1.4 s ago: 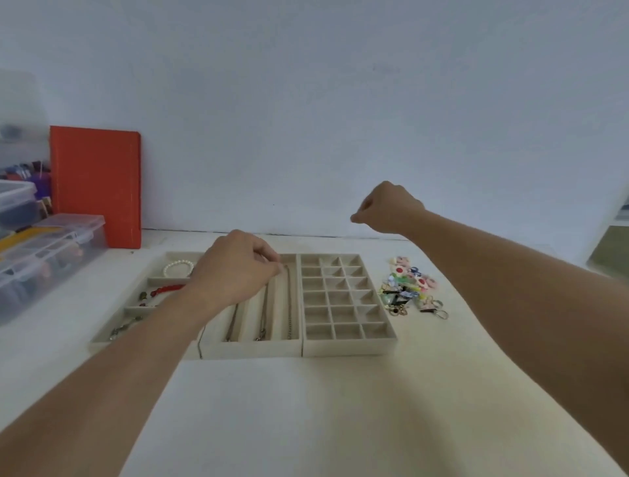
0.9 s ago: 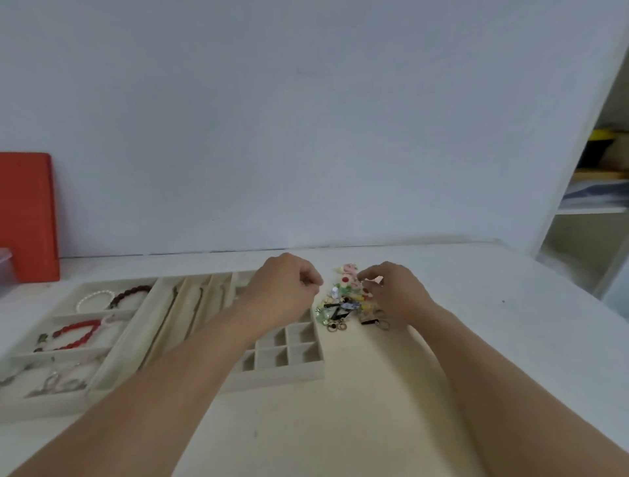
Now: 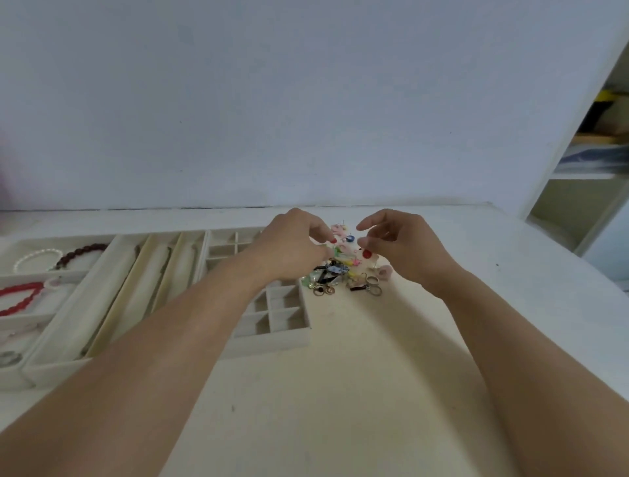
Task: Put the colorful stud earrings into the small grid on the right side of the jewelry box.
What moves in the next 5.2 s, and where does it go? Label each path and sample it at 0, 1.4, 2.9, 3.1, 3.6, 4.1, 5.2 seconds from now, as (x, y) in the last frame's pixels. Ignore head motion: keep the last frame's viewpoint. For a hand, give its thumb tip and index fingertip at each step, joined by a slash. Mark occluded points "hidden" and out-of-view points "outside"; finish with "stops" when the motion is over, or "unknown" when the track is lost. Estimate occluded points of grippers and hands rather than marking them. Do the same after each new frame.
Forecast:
white flower earring with red center and blue bead: hidden (232, 226) (233, 213) (233, 215) (220, 233) (204, 201) (206, 205)
white flower earring with red center and blue bead: (366, 253) (331, 229) (229, 226) (233, 227) (222, 224) (218, 237) (215, 238)
left hand: (332, 248)/(333, 236) (220, 207)/(240, 213) (217, 199)/(222, 209) (214, 199)/(220, 209) (218, 209)/(223, 220) (179, 186)/(182, 171) (188, 190)/(193, 180)
right hand: (360, 240)/(360, 232) (333, 241)/(342, 241) (238, 236)/(235, 230) (243, 225)/(234, 229) (237, 222)/(235, 228) (226, 228)/(228, 232) (224, 240)/(222, 240)

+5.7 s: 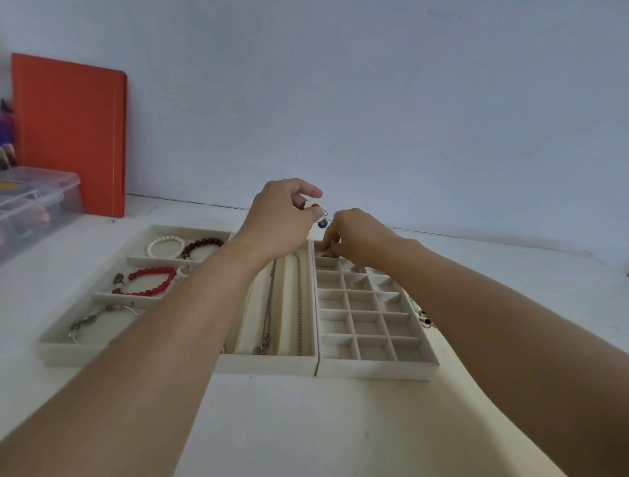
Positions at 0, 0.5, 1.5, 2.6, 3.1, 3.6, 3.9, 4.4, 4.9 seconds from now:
white flower earring with red center and blue bead: (318, 212) (325, 221) (324, 219) (327, 246) (326, 232) (323, 219) (336, 229) (325, 250) (325, 252)
left hand: (321, 204)/(323, 192) (328, 216)/(327, 207) (321, 209)/(319, 212) (335, 224)/(332, 216) (324, 212)/(321, 208) (323, 216)/(319, 212) (318, 212)/(316, 206) (305, 198)/(306, 192) (309, 197)/(307, 191)
right hand: (329, 251)/(324, 252) (350, 208)/(343, 210) (334, 224)/(333, 226) (332, 217)/(328, 219) (326, 230)/(324, 223) (330, 219)/(322, 217) (334, 218)/(332, 222) (319, 239)/(321, 248) (320, 238)/(323, 244)

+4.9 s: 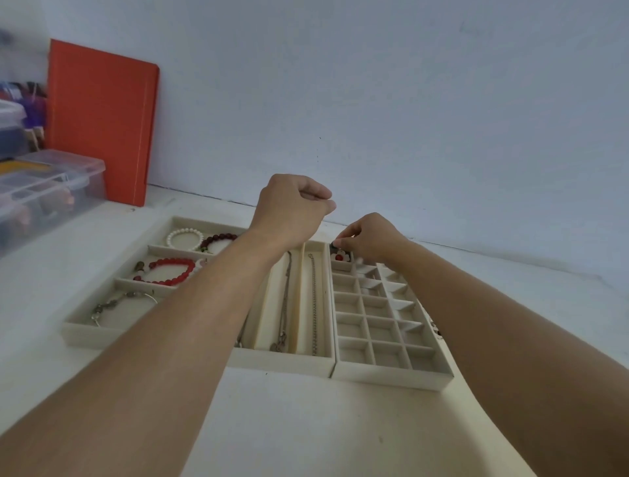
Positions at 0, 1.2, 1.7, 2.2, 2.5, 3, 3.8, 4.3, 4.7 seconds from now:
white flower earring with red center and blue bead: (340, 256) (339, 255) (338, 254) (337, 253) (337, 253) (336, 253) (339, 236) (339, 227) (343, 210)
left hand: (332, 201)/(330, 195) (340, 216)/(338, 212) (339, 219)/(338, 216) (337, 217)/(337, 214) (337, 216)/(336, 213) (336, 216)/(335, 214) (335, 225)/(334, 221) (348, 221)/(336, 220) (344, 216)/(337, 206)
right hand: (336, 242)/(338, 248) (342, 256)/(346, 253) (338, 247)/(336, 249) (341, 250)/(339, 253) (337, 246)/(340, 249) (332, 255)/(349, 248) (339, 228)/(346, 224) (347, 221)/(350, 220) (346, 234)/(348, 232)

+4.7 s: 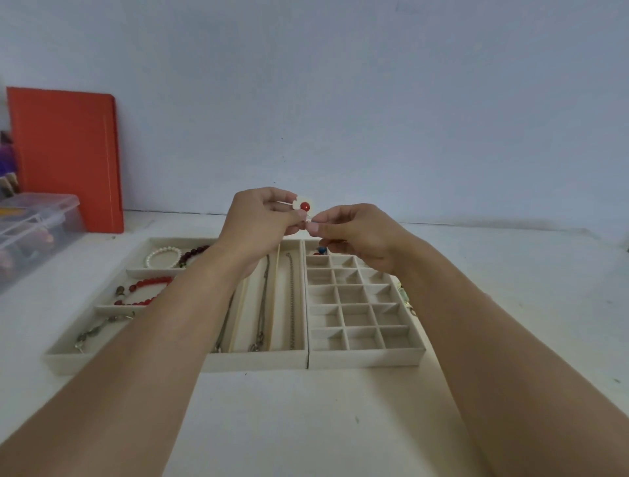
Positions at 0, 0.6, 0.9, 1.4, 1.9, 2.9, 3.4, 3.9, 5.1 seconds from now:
white flower earring with red center and blue bead: (304, 207) (309, 216) (315, 219) (314, 246) (312, 250) (315, 258) stops
left hand: (305, 212)/(298, 203) (314, 226)/(300, 216) (310, 235)/(300, 231) (316, 277)/(297, 265) (317, 277)/(297, 264) (315, 279)/(297, 265) (303, 278)/(288, 270) (306, 280)/(287, 273) (195, 278)/(195, 278)
right hand: (309, 229)/(313, 226) (317, 222)/(315, 220) (323, 216)/(320, 219) (316, 240)/(325, 237) (310, 252)/(321, 247) (319, 236)/(326, 242) (358, 250)/(362, 243) (385, 265)/(382, 261) (323, 283)/(300, 279)

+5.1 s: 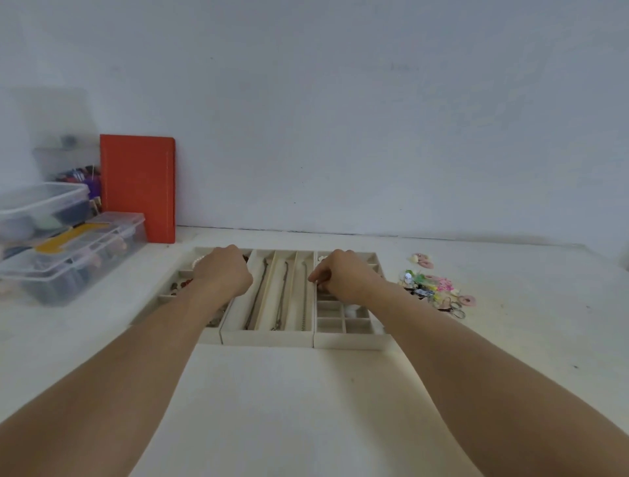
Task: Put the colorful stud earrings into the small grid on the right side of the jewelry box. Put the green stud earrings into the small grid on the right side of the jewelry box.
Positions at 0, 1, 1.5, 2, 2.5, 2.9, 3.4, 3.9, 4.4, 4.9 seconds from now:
pale green dangling earring: hidden hidden (409, 277) (401, 279) (408, 262) (411, 265) (395, 252) (389, 246) (396, 257) (401, 259)
pale green dangling earring: hidden hidden (400, 295) (400, 295) (400, 295) (400, 295) (400, 295) (401, 296) (396, 276) (410, 269)
left hand: (232, 276)/(233, 276) (270, 259)/(262, 255) (403, 274)/(402, 277) (402, 275)/(400, 275) (413, 265)/(413, 258) (411, 264)/(408, 264) (398, 256)/(393, 257) (392, 249)/(387, 248) (401, 264)/(391, 261) (405, 268)/(395, 265)
right hand: (331, 283)/(313, 280) (372, 261)/(361, 255) (432, 276)/(423, 272) (437, 282)/(437, 285) (415, 260)/(419, 256) (416, 256)/(420, 256) (415, 289)/(402, 288) (406, 287)/(404, 284) (402, 267)/(406, 272) (408, 262)/(408, 260)

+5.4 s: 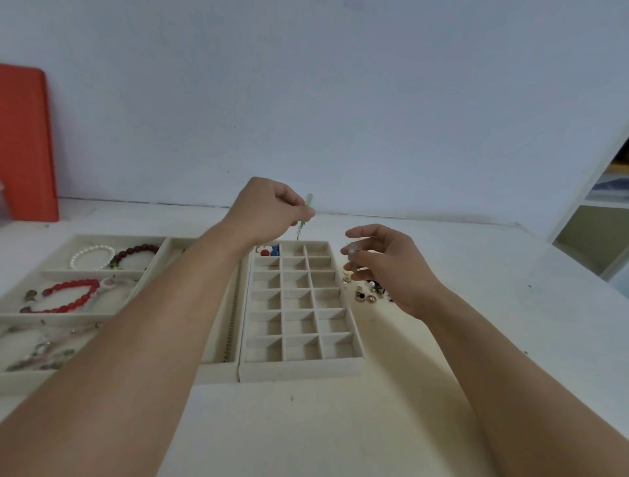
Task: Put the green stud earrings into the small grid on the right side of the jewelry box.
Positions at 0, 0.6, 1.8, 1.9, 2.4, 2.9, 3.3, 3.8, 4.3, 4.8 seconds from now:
pale green dangling earring: (307, 207) (275, 199) (277, 210) (277, 210) (274, 213) (277, 214) (280, 215) (282, 216) (293, 221) (292, 249)
pale green dangling earring: (352, 252) (290, 234) hidden hidden (286, 262) (288, 265) stops
left hand: (316, 213)/(305, 213) (280, 200)/(277, 202) (283, 211)/(276, 211) (283, 211)/(276, 212) (279, 211)/(270, 196) (283, 212)/(276, 202) (285, 213)/(278, 204) (286, 214)/(281, 209) (295, 230)/(294, 223) (284, 208)/(279, 196)
right hand: (352, 255)/(349, 238) (294, 227)/(288, 229) (287, 265)/(278, 264) (291, 256)/(282, 257) (298, 256)/(295, 250) (297, 264)/(296, 262) (306, 259)/(300, 260) (305, 259)/(298, 263) (300, 215)/(296, 217) (302, 244)/(298, 243)

